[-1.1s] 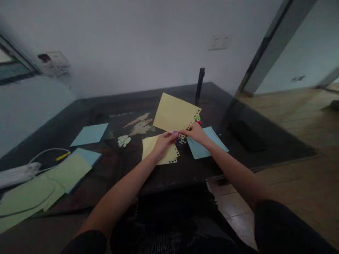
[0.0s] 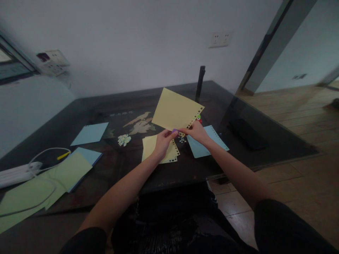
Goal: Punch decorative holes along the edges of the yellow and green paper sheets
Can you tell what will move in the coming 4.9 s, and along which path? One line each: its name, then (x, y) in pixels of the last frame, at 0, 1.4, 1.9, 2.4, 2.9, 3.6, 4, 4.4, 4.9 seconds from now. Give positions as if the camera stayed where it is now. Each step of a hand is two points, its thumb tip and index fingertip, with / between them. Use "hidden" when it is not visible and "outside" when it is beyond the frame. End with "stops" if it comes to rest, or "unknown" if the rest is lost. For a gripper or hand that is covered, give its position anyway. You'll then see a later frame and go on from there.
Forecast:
yellow paper sheet with punched edge: (176, 111) (176, 112) (178, 110) (182, 106) (181, 109) (181, 108) (191, 100) (204, 89) (215, 116)
purple craft punch: (174, 131) (178, 132) (178, 133) (179, 137) (178, 137) (177, 136) (178, 136) (179, 132) (183, 121)
left hand: (178, 132)/(177, 132) (180, 133)/(180, 132) (182, 136)/(180, 131) (181, 143)/(183, 130) (177, 144)/(182, 129) (176, 143)/(182, 129) (179, 139)/(181, 131) (182, 133)/(183, 130) (186, 122)/(186, 123)
right hand: (178, 130)/(177, 127) (179, 129)/(179, 126) (180, 127)/(181, 125) (184, 124)/(184, 124) (182, 124)/(181, 125) (184, 123)/(183, 122) (193, 115)/(195, 112) (207, 106)/(208, 103) (223, 126)/(224, 123)

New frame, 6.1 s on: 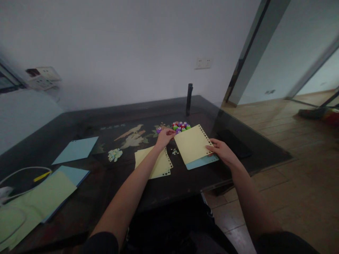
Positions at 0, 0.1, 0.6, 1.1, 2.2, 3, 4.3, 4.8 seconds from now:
yellow paper sheet with punched edge: (193, 144) (194, 144) (197, 149) stops
left hand: (175, 135)/(176, 134) (177, 135)/(177, 134) (179, 140)/(179, 138) (179, 142)/(180, 140) (180, 141)/(180, 140) (179, 141)/(180, 140) (145, 158)/(144, 150) (144, 158)/(144, 149)
right hand: (205, 147)/(204, 143) (206, 146)/(205, 141) (209, 145)/(208, 141) (209, 145)/(208, 146) (210, 148)/(210, 145) (210, 148)/(210, 146) (159, 155)/(157, 145) (159, 155)/(157, 145)

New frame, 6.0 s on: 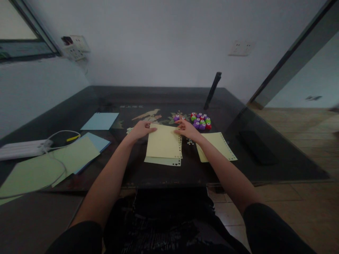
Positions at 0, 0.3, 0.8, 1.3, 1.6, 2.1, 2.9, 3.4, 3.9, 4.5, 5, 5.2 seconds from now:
yellow paper sheet with punched edge: (164, 142) (166, 131) (172, 125) (161, 113) (160, 113) (162, 113) (172, 117) (172, 117) (175, 118) stops
red craft punch: (183, 121) (183, 121) (183, 121) (183, 121) (183, 121) (188, 125) (191, 131) stops
left hand: (157, 130)/(157, 128) (156, 123)/(155, 122) (170, 136)/(172, 134) (166, 127)/(166, 126) (167, 128)/(166, 124) (170, 129)/(171, 127) (175, 135)/(175, 136) stops
right hand: (174, 132)/(175, 124) (175, 129)/(175, 127) (179, 122)/(179, 121) (184, 116)/(185, 117) (180, 122)/(184, 122) (184, 129)/(184, 125) (191, 132)/(190, 129) (190, 132)/(189, 129) (190, 133)/(190, 131) stops

